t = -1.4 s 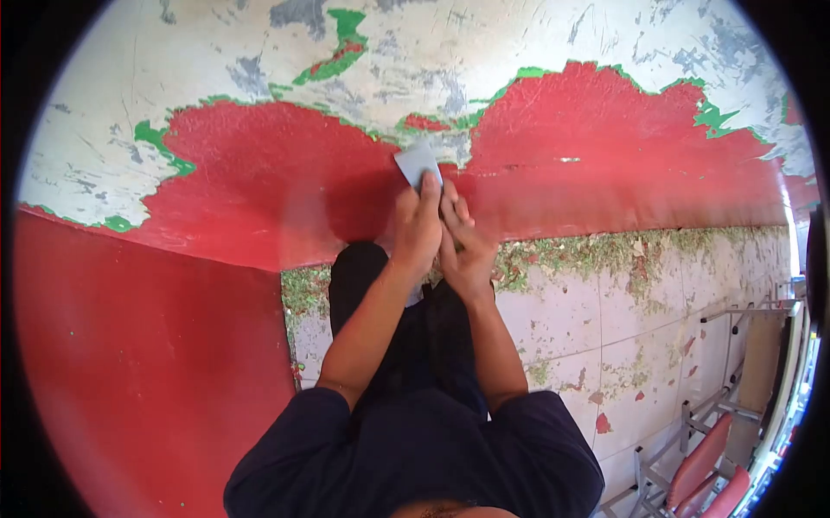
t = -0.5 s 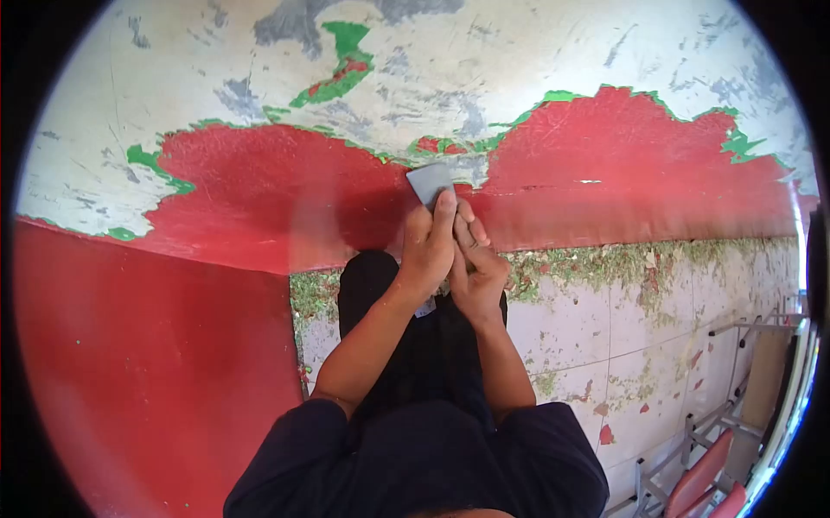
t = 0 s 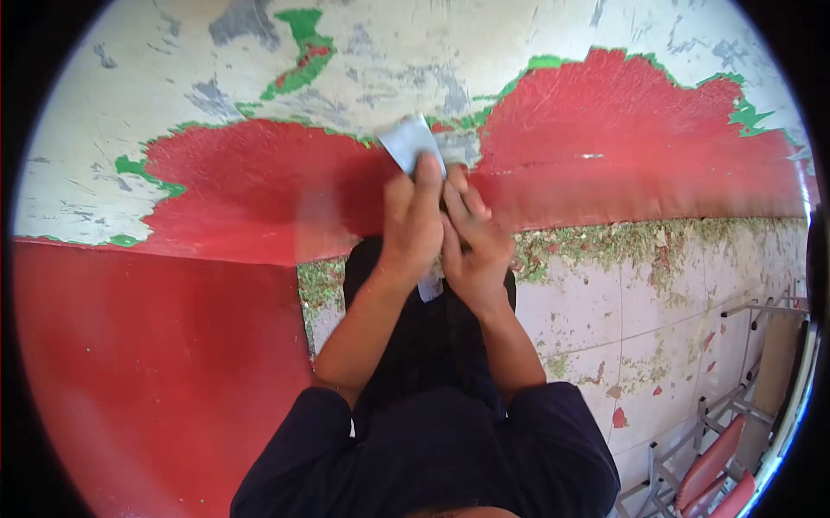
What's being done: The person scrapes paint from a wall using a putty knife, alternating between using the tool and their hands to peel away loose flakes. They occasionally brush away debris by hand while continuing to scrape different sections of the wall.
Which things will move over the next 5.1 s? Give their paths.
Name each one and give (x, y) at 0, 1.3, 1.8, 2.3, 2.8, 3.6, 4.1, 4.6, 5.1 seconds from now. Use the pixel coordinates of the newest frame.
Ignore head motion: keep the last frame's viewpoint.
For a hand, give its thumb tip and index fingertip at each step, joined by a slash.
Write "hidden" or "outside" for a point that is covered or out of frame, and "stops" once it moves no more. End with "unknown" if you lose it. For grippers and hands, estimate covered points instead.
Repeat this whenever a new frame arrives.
metal putty knife: (418, 155) (425, 153) (415, 170) (414, 169) (409, 148) (588, 211) (579, 242) (584, 248) (592, 266)
left hand: (425, 155)/(457, 185) (433, 151)/(462, 182) (420, 169)/(452, 196) (420, 169)/(450, 195) (415, 149)/(447, 182) (438, 154)/(432, 143) (488, 189)/(480, 180) (436, 190)/(459, 162) (390, 174)/(398, 145)
right hand: (440, 216)/(447, 185) (441, 210)/(448, 180) (435, 227)/(443, 196) (436, 219)/(441, 185) (429, 219)/(433, 184) (564, 246)/(591, 223) (561, 276)/(581, 252) (571, 284)/(591, 252) (576, 308)/(597, 267)

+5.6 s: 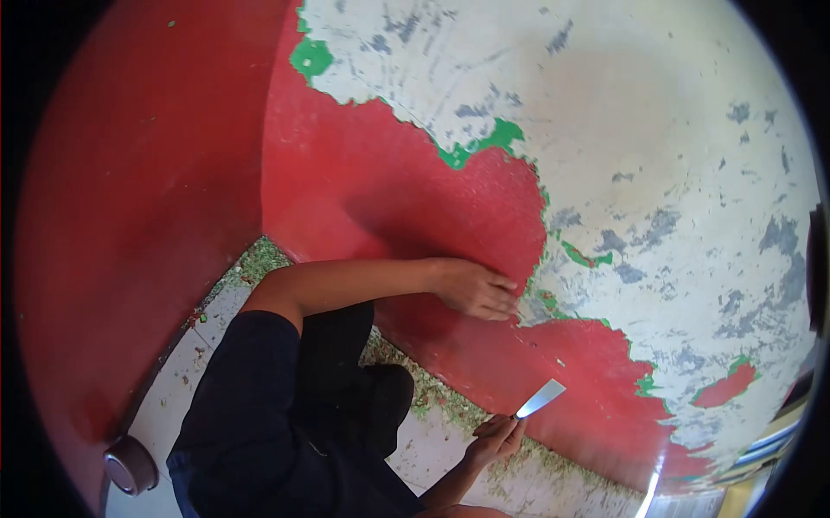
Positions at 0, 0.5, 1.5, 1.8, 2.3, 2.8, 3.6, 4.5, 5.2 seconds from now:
metal putty knife: (532, 404) (528, 399) (527, 299) (538, 301) (534, 309) (548, 341) (547, 317) (533, 307) (508, 305)
left hand: (485, 309)/(504, 316) (493, 225)/(491, 184) (532, 306)/(514, 314) (544, 310)/(521, 316) (538, 317)/(519, 320) (559, 332)/(549, 350) (536, 321)/(548, 339) (535, 244)/(558, 228) (509, 312)/(504, 317)
right hand: (516, 420)/(518, 405) (512, 420)/(513, 404) (484, 329)/(511, 320) (495, 329)/(523, 322) (497, 333)/(527, 332) (530, 369)/(553, 356) (552, 359)/(558, 336) (532, 349)/(546, 324) (484, 327)/(512, 322)

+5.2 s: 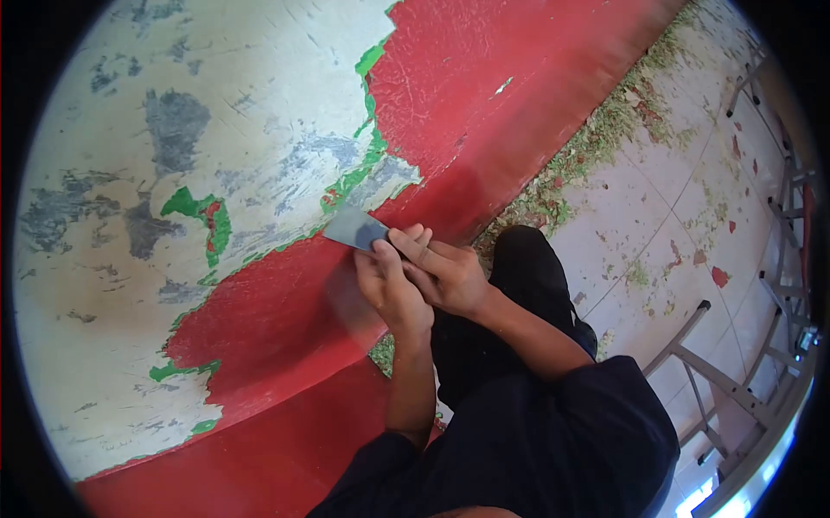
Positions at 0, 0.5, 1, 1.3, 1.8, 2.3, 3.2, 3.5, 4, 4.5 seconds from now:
metal putty knife: (367, 233) (374, 236) (359, 219) (345, 222) (374, 231) (413, 247) (613, 173) (621, 170) (472, 205) (292, 248)
left hand: (374, 242)/(391, 231) (381, 245)/(433, 229) (361, 228)/(419, 231) (351, 228)/(409, 232) (378, 230)/(427, 237) (409, 263)/(424, 242) (426, 241)/(448, 199) (418, 257)/(435, 232) (289, 362)/(240, 313) (269, 270)/(329, 231)
right hand: (406, 263)/(394, 230) (421, 265)/(405, 235) (406, 263)/(391, 228) (404, 266)/(388, 233) (421, 268)/(404, 233) (449, 274)/(436, 241) (614, 214)/(620, 177) (617, 219)/(622, 178) (494, 266)/(488, 205) (365, 281)/(330, 248)

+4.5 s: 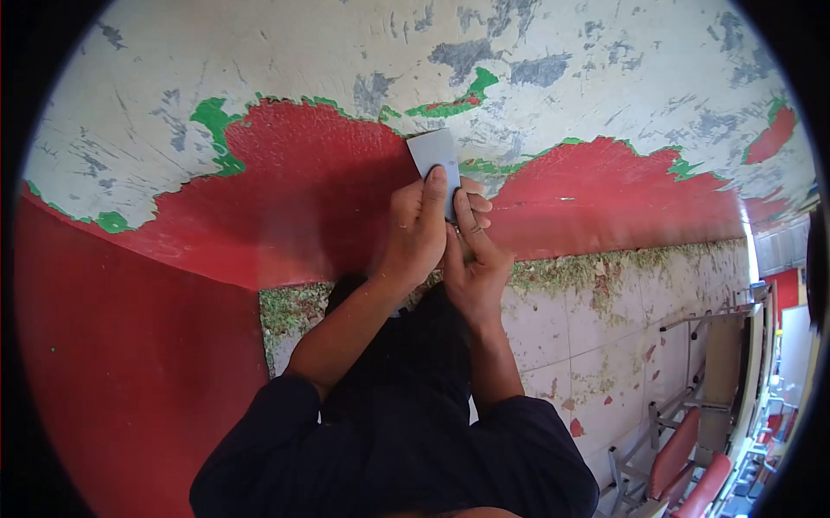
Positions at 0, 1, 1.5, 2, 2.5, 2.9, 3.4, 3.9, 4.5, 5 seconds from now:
metal putty knife: (440, 166) (448, 150) (461, 142) (469, 143) (468, 128) (453, 158) (449, 146) (436, 147) (452, 142) (459, 141)
left hand: (433, 162)/(472, 182) (447, 157)/(477, 188) (460, 145)/(493, 179) (474, 145)/(501, 182) (467, 131)/(503, 168) (458, 161)/(488, 194) (453, 156)/(481, 190) (429, 140)/(463, 175) (455, 140)/(485, 176) (469, 133)/(491, 164)
right hand: (450, 227)/(461, 190) (447, 217)/(465, 180) (467, 223)/(478, 186) (468, 209)/(488, 171) (470, 206)/(483, 168) (464, 223)/(476, 186) (452, 222)/(475, 183) (440, 213)/(463, 173) (455, 220)/(472, 182) (468, 209)/(484, 172)

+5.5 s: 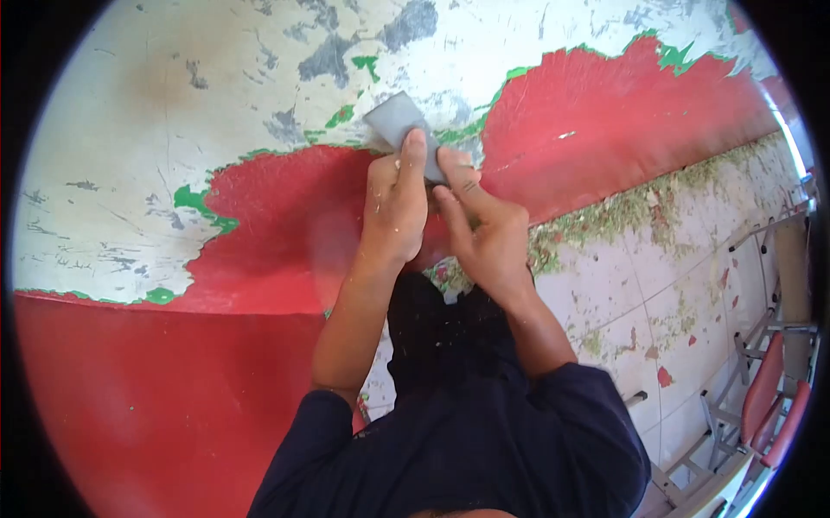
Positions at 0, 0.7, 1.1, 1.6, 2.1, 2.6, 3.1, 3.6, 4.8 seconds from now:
metal putty knife: (407, 132) (383, 107) (385, 119) (373, 118) (368, 117) (383, 128) (394, 120) (396, 95) (377, 104)
left hand: (407, 118)/(440, 131) (379, 96)/(432, 118) (384, 113)/(431, 133) (376, 121)/(429, 143) (365, 116)/(416, 133) (380, 117)/(437, 145) (392, 112)/(439, 137) (401, 98)/(435, 111) (381, 101)/(429, 126)
right hand: (442, 180)/(441, 141) (423, 173)/(422, 127) (431, 186)/(430, 142) (418, 189)/(418, 143) (413, 185)/(416, 137) (422, 182)/(424, 137) (423, 177)/(429, 131) (436, 172)/(438, 127) (422, 174)/(423, 129)

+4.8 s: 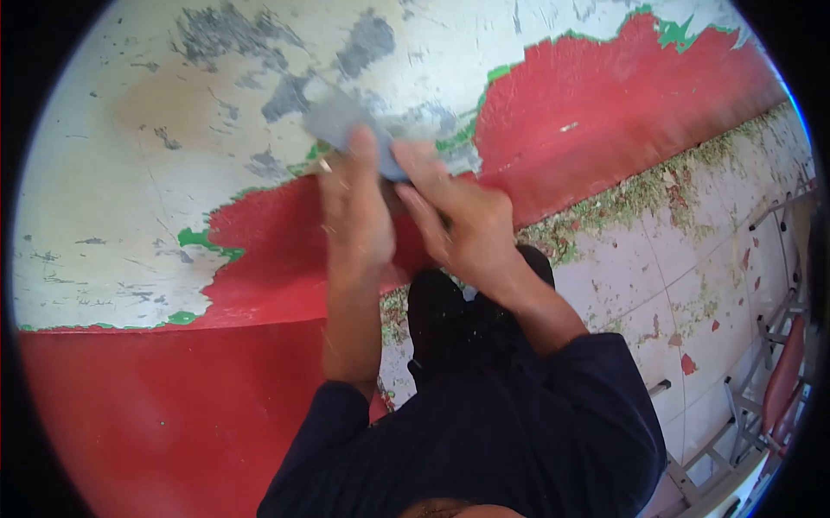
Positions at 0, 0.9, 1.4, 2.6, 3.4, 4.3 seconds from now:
metal putty knife: (350, 131) (352, 179) (339, 157) (339, 178) (324, 176) (328, 171)
left hand: (351, 130)/(410, 144) (351, 174)/(410, 191) (335, 155)/(406, 170) (333, 178)/(398, 192) (327, 182)/(391, 195) (333, 176)/(392, 193)
right hand: (406, 197)/(400, 151) (395, 222)/(389, 181) (392, 211)/(382, 167) (393, 235)/(385, 194) (382, 228)/(371, 186) (380, 224)/(371, 180)

